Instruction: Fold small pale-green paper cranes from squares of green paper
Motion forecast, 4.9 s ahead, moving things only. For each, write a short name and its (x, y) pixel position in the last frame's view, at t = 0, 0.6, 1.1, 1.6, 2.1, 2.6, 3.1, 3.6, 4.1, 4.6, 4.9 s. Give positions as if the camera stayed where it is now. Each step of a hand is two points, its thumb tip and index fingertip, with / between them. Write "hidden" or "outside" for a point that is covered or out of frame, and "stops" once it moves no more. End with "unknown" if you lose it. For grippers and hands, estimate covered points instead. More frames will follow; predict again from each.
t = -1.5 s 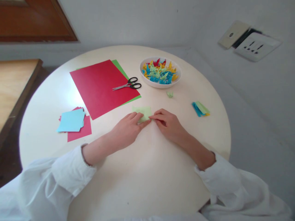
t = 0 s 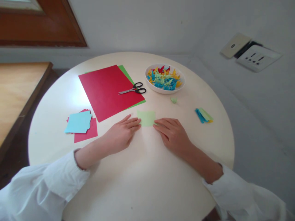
pale-green paper square: (147, 118) (147, 119) (147, 120) (146, 120) (147, 121) (148, 121) (147, 122) (144, 126) (141, 134) (140, 137) (143, 133)
left hand: (132, 132)/(141, 127) (141, 127)/(144, 119) (140, 125)/(143, 121) (141, 128)/(144, 121) (139, 125)/(144, 118) (140, 125)/(144, 120) (141, 119)/(143, 121) (138, 116)/(137, 121) (139, 121)/(138, 125) (140, 122)/(138, 127) (135, 123)/(134, 127)
right hand: (161, 129)/(152, 128) (153, 126)/(149, 118) (152, 127)/(149, 119) (151, 128)/(149, 120) (152, 127)/(149, 119) (151, 129)/(148, 119) (151, 119)/(148, 110) (149, 118)/(149, 121) (142, 123)/(144, 127) (141, 122)/(142, 127) (144, 118)/(146, 124)

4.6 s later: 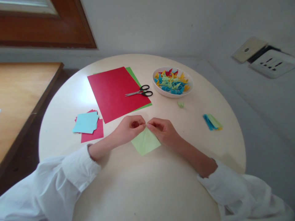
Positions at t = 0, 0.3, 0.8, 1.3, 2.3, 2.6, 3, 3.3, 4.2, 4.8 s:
pale-green paper square: (146, 141) (149, 137) (155, 130) (152, 132) (145, 134) (145, 133) (147, 135) (143, 143) (153, 133) (150, 132)
left hand: (146, 126)/(144, 130) (142, 127)/(140, 130) (139, 124)/(136, 127) (148, 124)/(145, 128) (142, 124)/(142, 129) (143, 123)/(140, 129) (143, 125)/(143, 130) (145, 130)/(146, 133) (139, 126)/(140, 129) (145, 121)/(143, 125)
right hand: (147, 126)/(148, 131) (151, 122)/(152, 128) (160, 116)/(161, 122) (156, 118)/(157, 124) (157, 124)/(155, 126) (163, 116)/(161, 118) (152, 126)/(154, 131) (148, 130)/(152, 137) (159, 121)/(162, 129) (159, 122)/(160, 128)

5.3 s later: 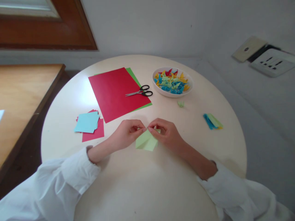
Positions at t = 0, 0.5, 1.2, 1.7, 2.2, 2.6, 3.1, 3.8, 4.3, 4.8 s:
pale-green paper square: (147, 141) (147, 136) (148, 135) (143, 146) (156, 131) (153, 134) (150, 139) (151, 142) (151, 139) (148, 124)
left hand: (146, 129)/(144, 135) (144, 126)/(141, 131) (143, 124)/(142, 130) (145, 130)/(144, 134) (140, 127)/(139, 129) (143, 117)/(148, 124) (148, 128)/(150, 127) (148, 133)/(152, 127) (148, 130)/(148, 130) (142, 120)/(141, 118)
right hand: (150, 128)/(149, 130) (158, 124)/(157, 127) (154, 125)/(154, 129) (148, 132)/(150, 137) (159, 119)/(161, 123) (156, 121)/(156, 124) (155, 124)/(154, 128) (152, 127)/(150, 130) (152, 126)/(150, 121) (155, 123)/(155, 120)

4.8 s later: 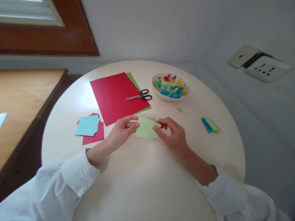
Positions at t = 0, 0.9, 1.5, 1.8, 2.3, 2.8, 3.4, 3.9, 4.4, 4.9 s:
pale-green paper square: (147, 127) (147, 134) stops
left hand: (142, 124)/(140, 121) (145, 130)/(141, 132) (138, 129)/(140, 127) (139, 132)/(142, 130) (138, 132)/(143, 127) (137, 135)/(142, 126) (138, 139)/(143, 128) (138, 141)/(145, 130) (140, 143)/(144, 131) (141, 143)/(144, 131)
right hand: (154, 126)/(154, 123) (156, 123)/(155, 129) (154, 126)/(154, 128) (155, 126)/(156, 128) (156, 125)/(158, 131) (156, 125)/(159, 131) (157, 126)/(164, 133) (158, 127)/(166, 134) (158, 128)/(166, 135) (159, 130)/(166, 138)

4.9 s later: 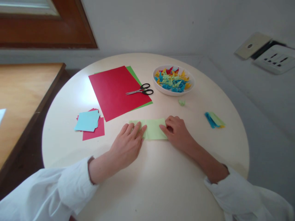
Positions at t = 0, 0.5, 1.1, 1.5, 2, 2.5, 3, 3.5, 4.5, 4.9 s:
pale-green paper square: (148, 130) (148, 129) (147, 130) (146, 130) (139, 129) (139, 130) (136, 131) (141, 132) (152, 133) (153, 130)
pale-green paper square: hidden hidden hidden hidden (157, 129) (161, 126) (157, 121) (151, 127) (118, 127) (118, 127)
left hand: (142, 138)/(145, 126) (143, 142)/(147, 129) (144, 146)/(147, 131) (144, 146)/(148, 132) (145, 150)/(149, 135) (141, 149)/(148, 136) (148, 126)/(143, 116) (148, 126)/(148, 113) (143, 151)/(150, 141) (144, 151)/(153, 139)
right hand: (160, 125)/(168, 133) (161, 126)/(169, 134) (162, 130)/(165, 136) (162, 130)/(166, 136) (161, 133)/(164, 136) (165, 130)/(163, 130) (160, 124)/(158, 122) (171, 125)/(158, 123) (162, 140)/(157, 142) (158, 130)/(158, 133)

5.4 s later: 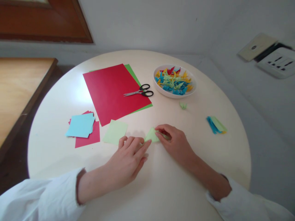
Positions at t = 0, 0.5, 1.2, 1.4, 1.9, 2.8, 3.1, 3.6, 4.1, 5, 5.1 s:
left hand: (144, 156)/(150, 143) (143, 156)/(150, 142) (144, 156)/(150, 141) (144, 156)/(149, 141) (144, 155)/(150, 141) (160, 172)/(164, 149) (162, 175)/(166, 152) (163, 175)/(167, 153) (163, 174)/(165, 152) (164, 158)/(158, 140) (163, 158)/(159, 139)

